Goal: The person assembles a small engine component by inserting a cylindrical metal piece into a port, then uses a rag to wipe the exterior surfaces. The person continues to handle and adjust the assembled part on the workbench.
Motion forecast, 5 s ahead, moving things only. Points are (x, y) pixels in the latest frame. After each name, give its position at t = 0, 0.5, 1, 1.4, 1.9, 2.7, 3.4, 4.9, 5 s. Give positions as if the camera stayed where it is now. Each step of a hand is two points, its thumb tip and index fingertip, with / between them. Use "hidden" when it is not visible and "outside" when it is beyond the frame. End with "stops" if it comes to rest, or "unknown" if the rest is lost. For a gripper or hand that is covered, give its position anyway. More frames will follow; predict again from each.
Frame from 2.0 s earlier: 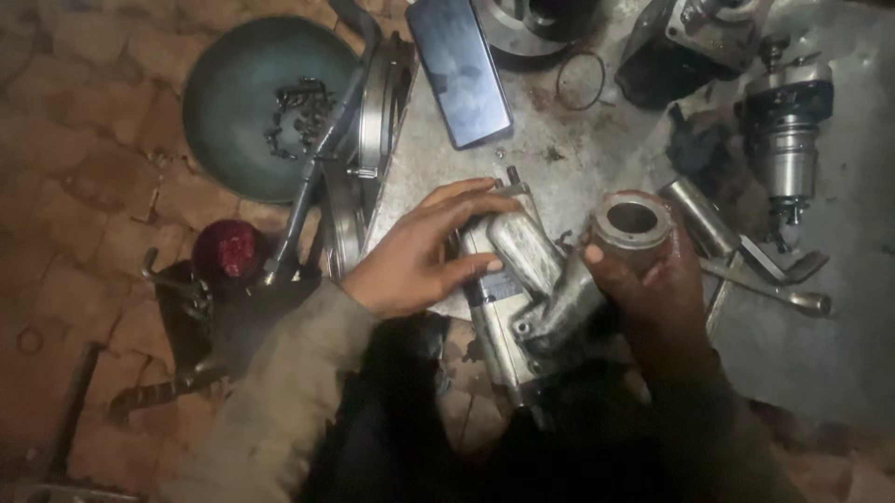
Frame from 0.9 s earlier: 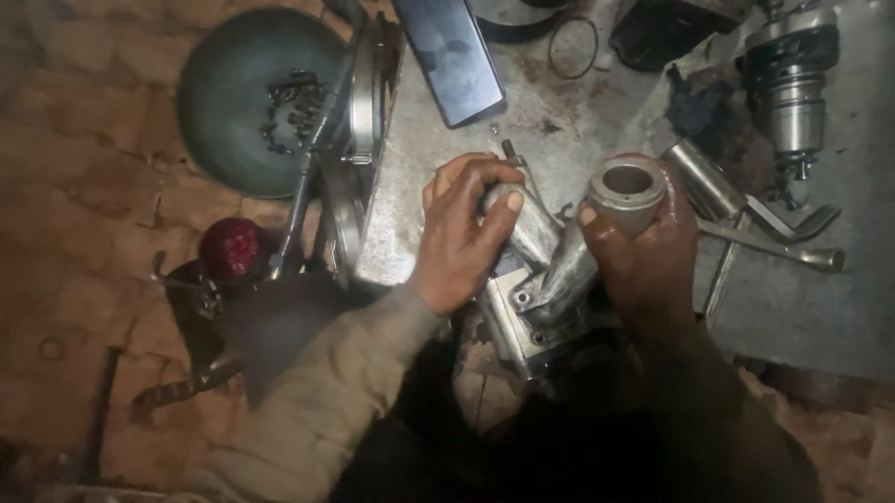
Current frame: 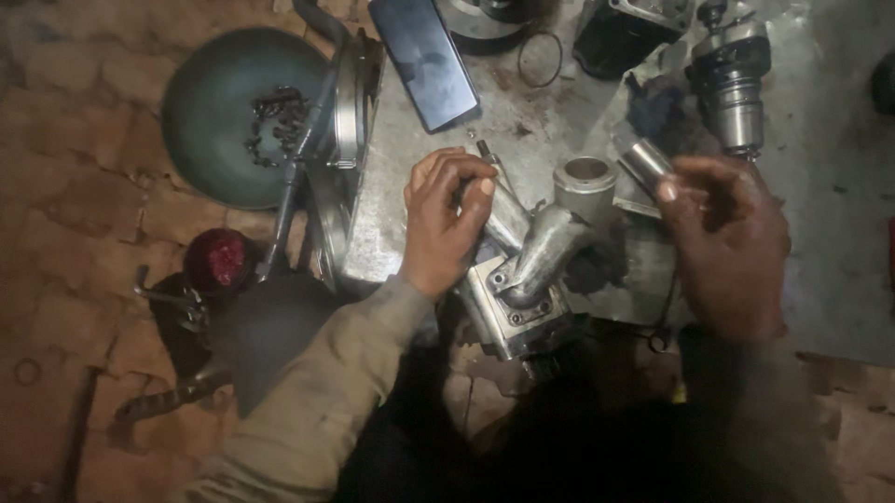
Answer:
metal gear pump with elbow pipe: (520, 265) (517, 275) (519, 280) (518, 277) (519, 263) (523, 262) (522, 252) (526, 242) (524, 241)
stepped steel shaft assembly: (731, 81) (731, 81) (731, 81) (731, 81) (731, 81) (762, 61) (773, 36) stops
right hand: (666, 193)/(679, 171) (553, 250)/(597, 194) (567, 226)/(583, 189) (566, 226)/(588, 185) (749, 158)/(762, 146) (760, 136)/(813, 104) (760, 182)/(772, 152) (539, 254)/(535, 235) (516, 258)/(513, 239)

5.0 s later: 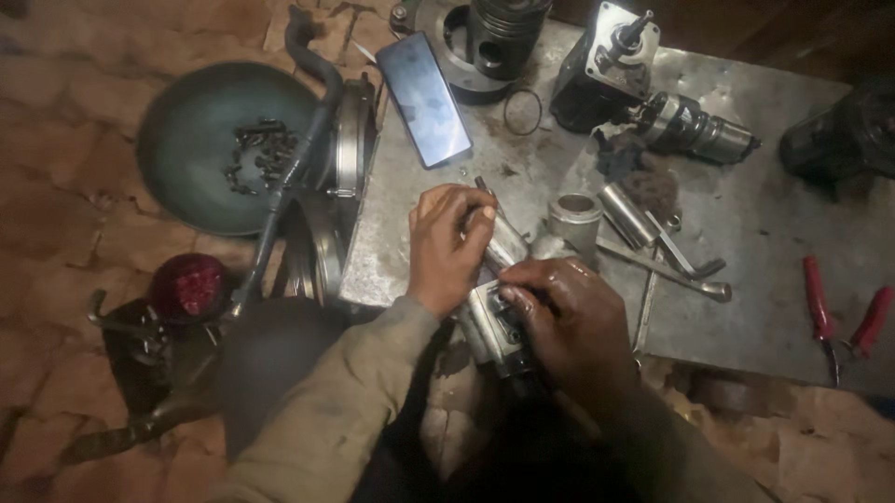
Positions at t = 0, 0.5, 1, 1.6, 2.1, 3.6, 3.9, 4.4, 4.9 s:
metal gear pump with elbow pipe: (510, 279) (507, 280) (503, 278) (532, 283) stops
brown and blue rag: (638, 175) (638, 175) (638, 175) (638, 175) (756, 168) (825, 232) (795, 225) (882, 232) (882, 232)
large hex key: (677, 254) (677, 254) (677, 254) (677, 254) (677, 254) (720, 202) (765, 197) (841, 189) (883, 219)
small steel bolt: (503, 286) (504, 283) (495, 288) (511, 297) (524, 304) (526, 307) (523, 310) stops
left hand: (491, 216)/(492, 208) (491, 215)/(492, 207) (492, 214)/(493, 206) (495, 263)/(487, 242) (523, 310)/(519, 296) (510, 317)/(526, 297) (516, 323)/(524, 301) (516, 321)/(513, 302) (522, 323)/(511, 306)
right hand: (511, 291)/(509, 273) (520, 295)/(515, 275) (506, 311)/(500, 284) (568, 258)/(583, 238) (812, 157)/(818, 156) (723, 213)/(730, 221) (788, 229)/(823, 207) (839, 196)/(840, 192) (650, 194)/(649, 168)

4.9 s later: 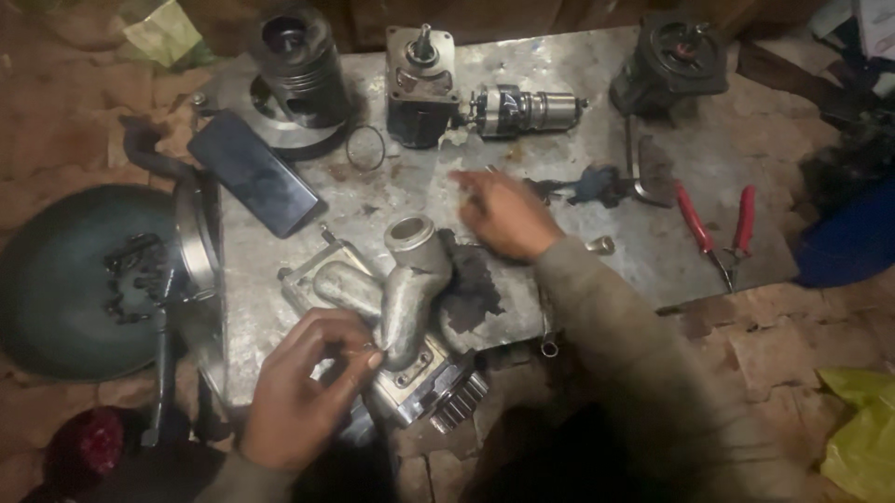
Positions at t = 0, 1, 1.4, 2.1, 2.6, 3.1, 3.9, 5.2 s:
brown and blue rag: (615, 182) (670, 179) (645, 181) stops
shiny steel tube: (492, 195) (492, 195) (492, 195) (490, 191) (498, 193) (477, 217) stops
small steel bolt: (376, 348) (376, 343) (374, 340) (376, 337) (370, 343) (371, 339) (368, 334) (355, 346)
small steel bolt: hidden hidden (519, 184) hidden hidden (522, 209) (410, 351) (371, 364)
left hand: (378, 358)/(363, 346) (368, 357)/(372, 340) (372, 351)/(362, 336) (370, 353)/(380, 334) (369, 353)/(372, 336) (375, 352)/(371, 337) (367, 352)/(368, 315) (360, 363)/(354, 322)
right hand: (479, 186)/(470, 164) (600, 156)/(612, 128) (536, 167)/(533, 151) (522, 193)/(512, 187) (534, 196)/(529, 190) (528, 197)/(520, 198) (415, 358)/(418, 350) (383, 381)/(377, 357)

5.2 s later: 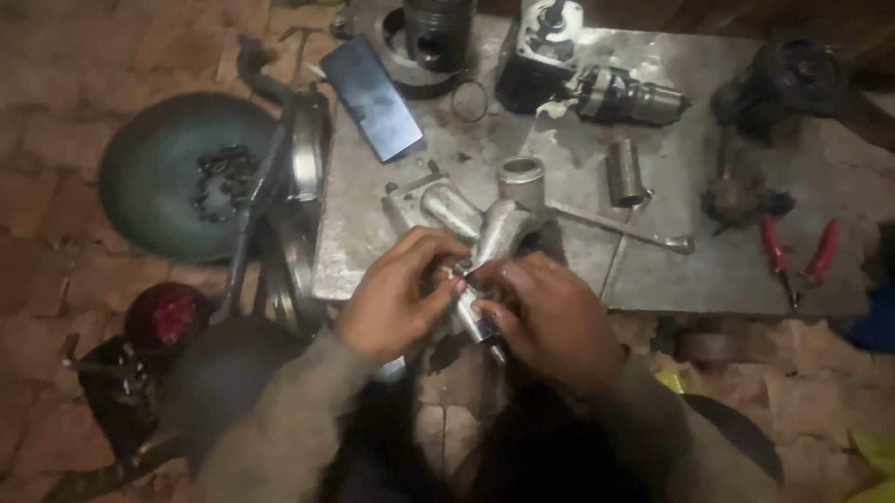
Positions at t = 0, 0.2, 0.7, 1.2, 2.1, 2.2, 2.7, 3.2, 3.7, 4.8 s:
small steel bolt: hidden hidden (652, 193) (675, 178) (509, 271) (509, 273) (499, 276) (507, 271) (503, 274) (519, 272)
left hand: (460, 286)/(464, 248) (467, 293)/(455, 259) (486, 299)/(485, 279) (492, 305)/(473, 275) (480, 297)/(478, 278) (479, 298)/(478, 279) (470, 259)/(459, 247) (475, 260)/(473, 245) (473, 259)/(472, 242) (491, 293)/(477, 279)
right hand: (481, 305)/(480, 282) (501, 307)/(500, 286) (653, 202)/(657, 182) (675, 179)/(681, 178) (520, 283)/(519, 263) (519, 283)/(522, 263) (499, 283)/(516, 273) (501, 280)/(510, 273) (503, 282)/(510, 270) (533, 277)/(531, 263)

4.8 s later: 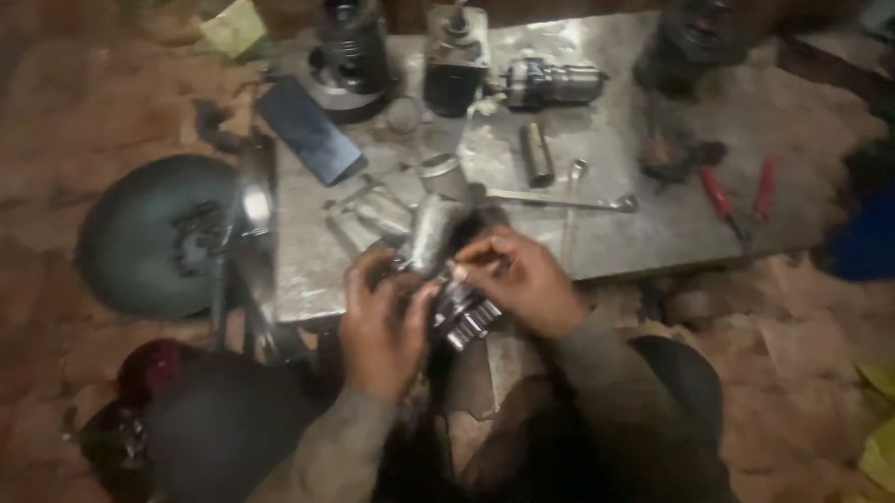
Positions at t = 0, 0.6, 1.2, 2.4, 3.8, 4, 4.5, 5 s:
metal gear pump with elbow pipe: (420, 251) (433, 252) (436, 239) (407, 237) (408, 239) (402, 230) (406, 237) (408, 237)
dark greasy rag: (493, 233) (493, 233) (493, 233) (482, 220) (470, 129) stops
small steel bolt: (453, 265) hidden hidden hidden hidden (436, 256) stops
left hand: (430, 289)/(414, 279) (435, 291)/(427, 283) (432, 283)/(426, 281) (421, 281)/(410, 273) (428, 275)/(411, 274) (412, 274)/(409, 258) (397, 244)/(387, 234) (400, 246)/(384, 239)
right hand: (466, 267)/(464, 255) (660, 456)/(661, 462) (688, 334)/(686, 334) (478, 212)/(480, 174) (490, 197)/(493, 187) (444, 264)/(442, 250) stops

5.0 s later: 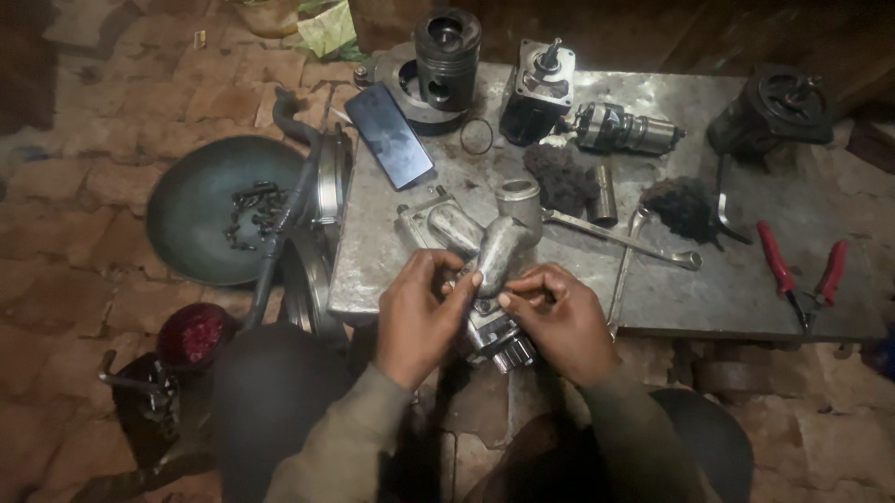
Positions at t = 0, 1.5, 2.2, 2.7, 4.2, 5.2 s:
left hand: (472, 278)/(456, 268) (470, 278)/(469, 266) (469, 277)/(464, 269) (473, 284)/(462, 270) (497, 311)/(469, 291) (487, 310)/(475, 301)

